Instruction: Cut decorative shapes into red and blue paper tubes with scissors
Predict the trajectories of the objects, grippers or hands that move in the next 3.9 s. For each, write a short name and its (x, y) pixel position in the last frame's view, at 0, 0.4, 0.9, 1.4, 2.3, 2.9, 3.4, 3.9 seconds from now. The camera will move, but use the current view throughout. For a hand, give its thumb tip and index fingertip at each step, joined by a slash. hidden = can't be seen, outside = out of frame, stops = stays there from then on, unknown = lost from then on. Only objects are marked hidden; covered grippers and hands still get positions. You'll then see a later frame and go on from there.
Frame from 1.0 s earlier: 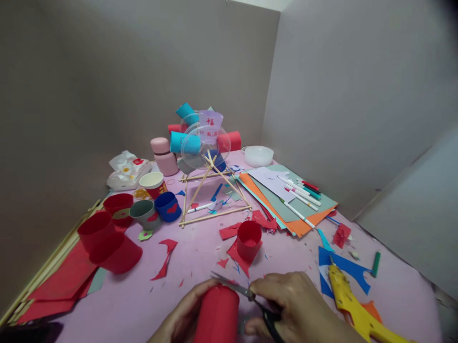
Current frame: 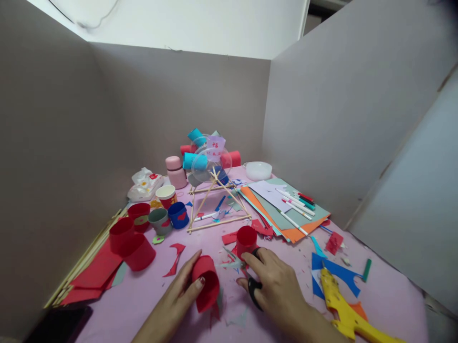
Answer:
red paper tube: (205, 282) (208, 283) (210, 296) (210, 296) (210, 296) (210, 296) (210, 296) (216, 298)
black-handled scissors: (245, 270) (243, 270) (238, 281) (244, 273) (235, 283) (243, 272) (245, 272) (248, 276)
left hand: (201, 270)/(199, 252) (199, 274)/(202, 253) (214, 290)/(223, 291) (176, 263)/(175, 254) (212, 288)/(218, 299) (184, 268)/(184, 255) (216, 316)/(195, 258) (225, 326)/(202, 263)
right hand: (246, 280)/(240, 261) (255, 273)/(239, 255) (250, 282)/(230, 268) (248, 277)/(238, 260) (245, 282)/(226, 271) (245, 282)/(236, 261) (241, 285)/(235, 263) (239, 284)/(235, 260)

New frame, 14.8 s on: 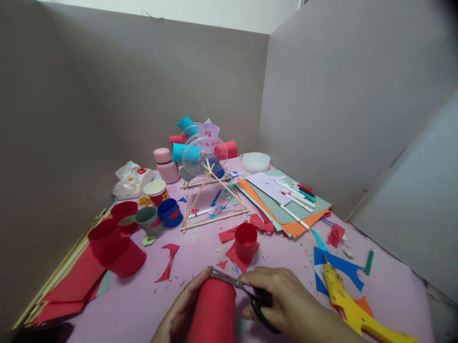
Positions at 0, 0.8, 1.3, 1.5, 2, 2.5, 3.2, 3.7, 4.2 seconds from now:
red paper tube: hidden hidden hidden (211, 312) (210, 310) (209, 310) (209, 309) (209, 310) (200, 306)
black-handled scissors: (247, 291) (250, 291) (246, 277) (245, 274) (245, 273) (246, 285) (244, 283) (245, 281) (259, 263)
right hand: (246, 320)/(244, 310) (253, 315)/(240, 313) (262, 293)/(234, 275) (262, 285)/(235, 265) (261, 291)/(233, 268) (250, 297)/(226, 281) (245, 303)/(227, 295) (244, 299)/(230, 293) (252, 279)/(241, 268)

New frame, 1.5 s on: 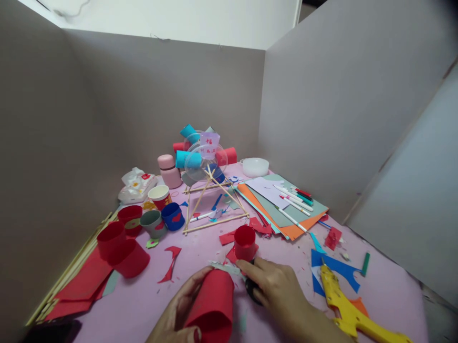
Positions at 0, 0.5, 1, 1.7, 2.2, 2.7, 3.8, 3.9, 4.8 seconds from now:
red paper tube: (211, 307) (210, 306) (210, 305) (210, 304) (210, 305) (201, 302) (197, 274) (193, 267) (192, 264)
black-handled scissors: (245, 274) (244, 274) (245, 284) (243, 282) (243, 281) (257, 263) (239, 292) (237, 293) (236, 300)
left hand: (192, 323)/(207, 273) (190, 329)/(207, 273) (189, 331)/(205, 274) (184, 331)/(208, 273) (187, 329)/(208, 273) (188, 321)/(200, 270) (188, 271)/(186, 254) (186, 272)/(179, 251) (196, 304)/(207, 301)
right hand: (260, 286)/(235, 267) (259, 291)/(233, 269) (248, 296)/(226, 281) (243, 301)/(227, 293) (242, 297)/(230, 292) (250, 278)/(240, 268) (234, 330)/(220, 299) (241, 317)/(224, 284) (257, 314)/(224, 283)

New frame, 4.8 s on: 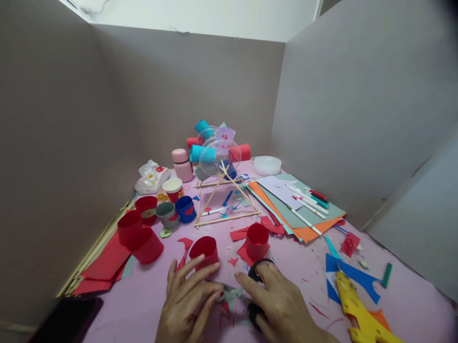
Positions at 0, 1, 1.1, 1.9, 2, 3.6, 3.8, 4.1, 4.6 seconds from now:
red paper tube: (205, 254) (205, 254) (205, 254) (223, 282) (227, 285) (236, 301) (242, 305) (243, 308) (242, 315)
black-handled scissors: (248, 294) (259, 268) (259, 268) (251, 291) (253, 288) (259, 264) (256, 264) (256, 266) (254, 273)
left hand: (209, 294)/(220, 292) (200, 276)/(201, 273) (201, 275)/(202, 265) (208, 272)/(206, 278) (214, 277)/(212, 284) (211, 310)/(224, 290) outside/(226, 267) (217, 301)/(228, 267) (232, 303)/(235, 270)
right hand: (268, 310)/(236, 277) (259, 282)/(249, 254) (259, 283)/(248, 254) (231, 331)/(236, 266) (237, 308)/(236, 268) (254, 273)/(241, 263) (255, 275)/(243, 263) (251, 277)/(240, 269) (247, 298)/(240, 269)

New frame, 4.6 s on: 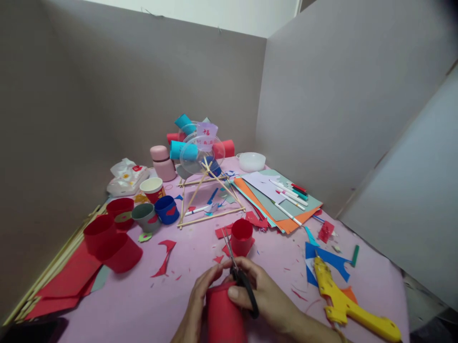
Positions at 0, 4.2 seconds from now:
black-handled scissors: (237, 272) (243, 285)
right hand: (230, 298)/(224, 269) (244, 324)/(231, 287)

